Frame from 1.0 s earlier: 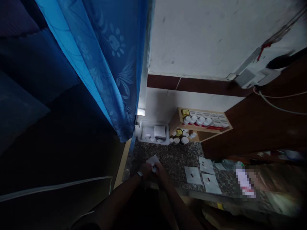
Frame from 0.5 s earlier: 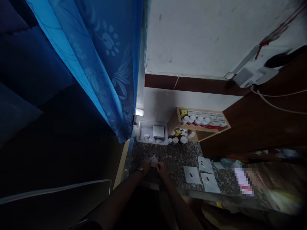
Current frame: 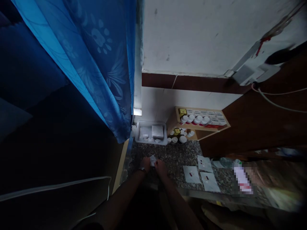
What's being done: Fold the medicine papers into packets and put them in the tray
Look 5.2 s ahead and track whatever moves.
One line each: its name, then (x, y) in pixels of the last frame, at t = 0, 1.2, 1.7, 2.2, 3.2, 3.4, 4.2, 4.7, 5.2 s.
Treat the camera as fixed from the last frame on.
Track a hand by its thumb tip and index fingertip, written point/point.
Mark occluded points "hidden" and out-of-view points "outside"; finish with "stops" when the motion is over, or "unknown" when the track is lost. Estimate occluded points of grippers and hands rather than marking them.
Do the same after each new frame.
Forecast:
right hand: (156, 162)/(156, 164) (158, 173)/(153, 168) (155, 171)/(151, 167) (155, 173)/(151, 167) (154, 166)/(152, 167) (153, 166)/(153, 167) (154, 167)/(151, 164) stops

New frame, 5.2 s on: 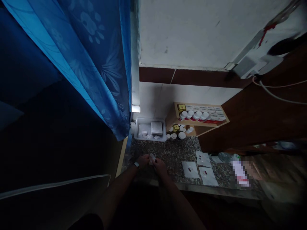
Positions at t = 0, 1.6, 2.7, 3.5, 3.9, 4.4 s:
left hand: (148, 162)/(149, 162) (148, 166)/(151, 163) (149, 171)/(153, 163) (150, 171)/(154, 165) stops
right hand: (154, 165)/(152, 161) (154, 166)/(151, 160) (153, 161)/(153, 161) (154, 167)/(151, 164) (155, 169)/(151, 165) (154, 172)/(151, 166)

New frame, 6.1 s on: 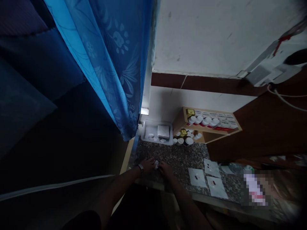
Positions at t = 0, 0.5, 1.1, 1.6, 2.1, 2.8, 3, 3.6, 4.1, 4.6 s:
right hand: (160, 169)/(157, 168) (158, 165)/(158, 166) (157, 162)/(158, 163) (159, 163)/(157, 161) (159, 163)/(158, 163) (158, 163)/(158, 165) (158, 164)/(156, 164) (158, 166)/(156, 166) (158, 165)/(156, 164) (160, 162)/(159, 160)

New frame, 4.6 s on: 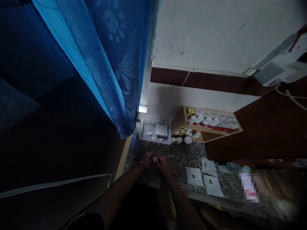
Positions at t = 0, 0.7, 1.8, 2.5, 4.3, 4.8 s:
white medicine paper: (194, 176) (194, 176) (194, 176) (186, 169) (150, 159) (150, 160)
left hand: (151, 159)/(153, 156) (155, 163)/(157, 158) (153, 127)/(152, 126) (166, 171)/(169, 162) unknown
right hand: (158, 161)/(156, 159) (158, 167)/(154, 159) (167, 164)/(164, 157) (176, 174)/(177, 169) (150, 166)/(147, 164) (152, 171)/(147, 165)

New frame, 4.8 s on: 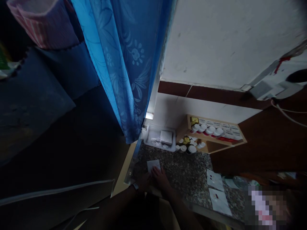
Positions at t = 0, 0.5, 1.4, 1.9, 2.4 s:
left hand: (154, 185)/(155, 181) (150, 178)/(150, 176) unknown
right hand: (155, 177)/(150, 171) (158, 177)/(154, 174) (157, 169)/(156, 171) (158, 168)/(156, 168) (158, 166)/(157, 166)

